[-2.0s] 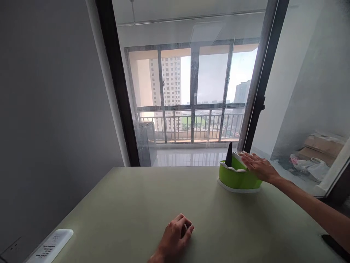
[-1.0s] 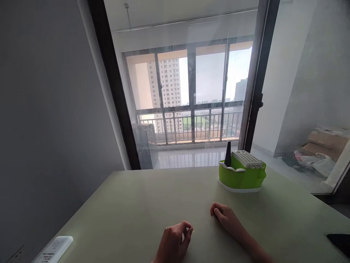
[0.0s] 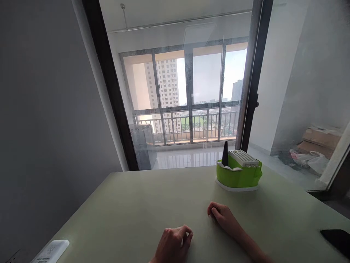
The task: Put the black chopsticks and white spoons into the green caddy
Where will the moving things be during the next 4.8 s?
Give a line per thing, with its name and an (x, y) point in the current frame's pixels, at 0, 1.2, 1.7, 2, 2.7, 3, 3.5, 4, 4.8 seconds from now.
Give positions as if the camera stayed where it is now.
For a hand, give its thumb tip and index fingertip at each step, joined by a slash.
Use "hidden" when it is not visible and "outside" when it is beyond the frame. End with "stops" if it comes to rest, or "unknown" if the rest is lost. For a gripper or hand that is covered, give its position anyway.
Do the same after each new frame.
green utensil caddy: (238, 173) (238, 173) (238, 173) (238, 173) (238, 171) (238, 171) (235, 173) (220, 179) (191, 189)
bunch of black chopsticks: (225, 155) (225, 155) (225, 155) (225, 155) (225, 155) (225, 155) (222, 157) (207, 161) (178, 170)
bunch of white spoons: (227, 167) (227, 167) (227, 167) (227, 167) (227, 167) (227, 167) (220, 167) (205, 172) (171, 182)
right hand: (211, 209)/(210, 217) (211, 209)/(210, 217) (232, 194)/(236, 188) (247, 192)/(263, 184) (248, 190)/(255, 177) (248, 190)/(255, 177) (245, 191)/(249, 181) unknown

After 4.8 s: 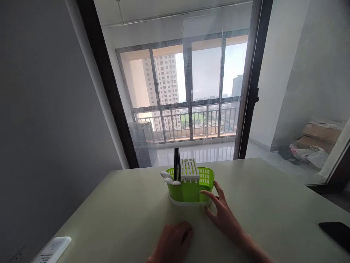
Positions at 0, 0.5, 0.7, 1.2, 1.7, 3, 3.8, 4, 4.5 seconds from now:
bunch of black chopsticks: (177, 167) (177, 167) (177, 167) (176, 166) (176, 165) (107, 249) (133, 232) stops
left hand: (190, 231)/(193, 236) (191, 231)/(193, 236) (188, 222)/(190, 225) (178, 153)/(173, 152) (179, 149)/(177, 151) (132, 212)/(124, 207) (172, 170)/(172, 175) (175, 173)/(174, 176) (181, 186)/(180, 182)

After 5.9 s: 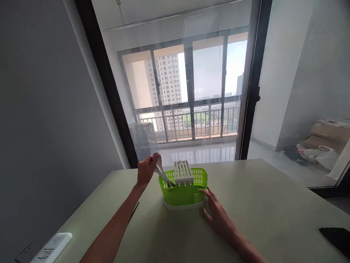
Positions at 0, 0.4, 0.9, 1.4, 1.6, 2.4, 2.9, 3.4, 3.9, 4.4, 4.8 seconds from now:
green utensil caddy: (184, 187) (184, 187) (184, 187) (185, 187) (185, 187) (185, 187) (184, 186) (184, 185) (150, 178) (137, 180) (137, 179)
bunch of white spoons: (162, 172) (154, 161) (136, 174) (135, 206) (141, 215) (145, 226) (138, 227) stops
left hand: (158, 156)/(155, 166) (142, 148)/(146, 154) (126, 164)/(133, 170) (142, 185)/(140, 196) (147, 192)/(143, 203) (149, 203)/(145, 212) (153, 193)/(149, 191) (196, 183)/(194, 169) (150, 173)/(152, 163) (151, 180)/(151, 171) (200, 213)/(200, 215)
right hand: (205, 209)/(200, 191) (205, 209)/(200, 192) (204, 209)/(201, 192) (205, 209)/(201, 192) (205, 209)/(201, 192) (206, 210)/(201, 192) (205, 209)/(201, 191) (206, 207)/(205, 187) (207, 206)/(208, 187) (207, 206)/(205, 193) (202, 213)/(200, 217)

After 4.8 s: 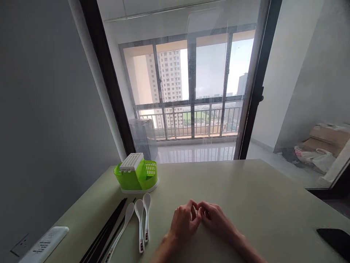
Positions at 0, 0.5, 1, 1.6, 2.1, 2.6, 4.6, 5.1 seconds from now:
left hand: (199, 209)/(199, 211) (199, 215)/(199, 217) (198, 216)/(199, 218) (198, 216)/(199, 218) (198, 216)/(199, 218) (198, 216)/(199, 218) (110, 227)/(106, 219) (105, 235)/(103, 227)

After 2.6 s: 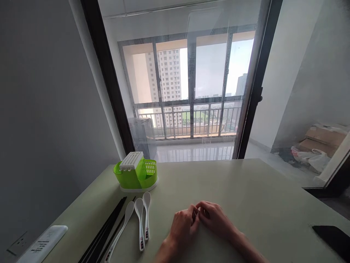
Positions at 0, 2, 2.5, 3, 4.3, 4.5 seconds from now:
bunch of black chopsticks: (104, 231) (106, 230) (104, 232) (103, 228) (183, 205) (184, 204)
left hand: (197, 215)/(198, 217) (110, 226)/(105, 218) (105, 234)/(103, 226) (99, 237)/(99, 237) (194, 202)/(187, 219) (194, 202)/(187, 218)
right hand: (200, 212)/(196, 214) (199, 211)/(196, 213) (200, 211)/(196, 213) (199, 211)/(196, 214) (196, 206)/(195, 210) (197, 203)/(195, 207)

